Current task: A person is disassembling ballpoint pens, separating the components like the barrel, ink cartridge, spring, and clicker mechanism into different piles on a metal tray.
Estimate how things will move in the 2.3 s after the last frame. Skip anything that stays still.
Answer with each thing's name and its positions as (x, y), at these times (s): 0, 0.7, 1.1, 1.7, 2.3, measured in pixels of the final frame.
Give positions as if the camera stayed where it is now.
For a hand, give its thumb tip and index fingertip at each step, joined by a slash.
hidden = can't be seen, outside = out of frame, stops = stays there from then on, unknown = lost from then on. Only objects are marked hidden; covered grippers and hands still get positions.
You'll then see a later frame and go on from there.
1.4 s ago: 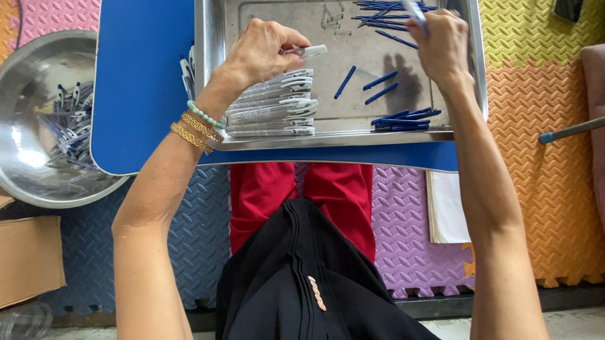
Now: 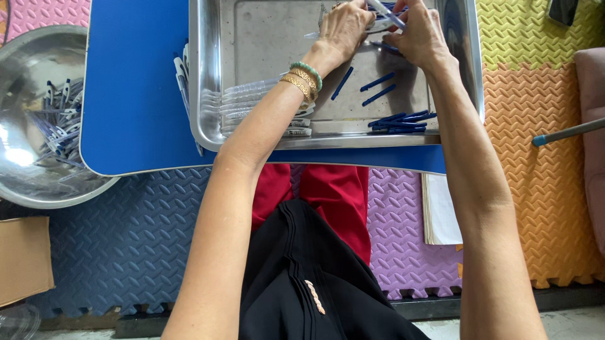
clear pen barrel with white clip: (350, 30) (350, 23) (312, 17) (319, 19) (246, 61)
blue ballpoint pen with white clip: (389, 14) (392, 12) (399, 14) (394, 22) (406, 54)
left hand: (361, 26)/(361, 27) (360, 18)/(361, 20) (323, 13)/(317, 22) (326, 15)/(330, 20) (257, 69)/(264, 62)
right hand: (390, 34)/(393, 12) (392, 33)/(393, 12) (401, 28)/(404, 20) (390, 36)/(400, 40) (401, 66)/(411, 64)

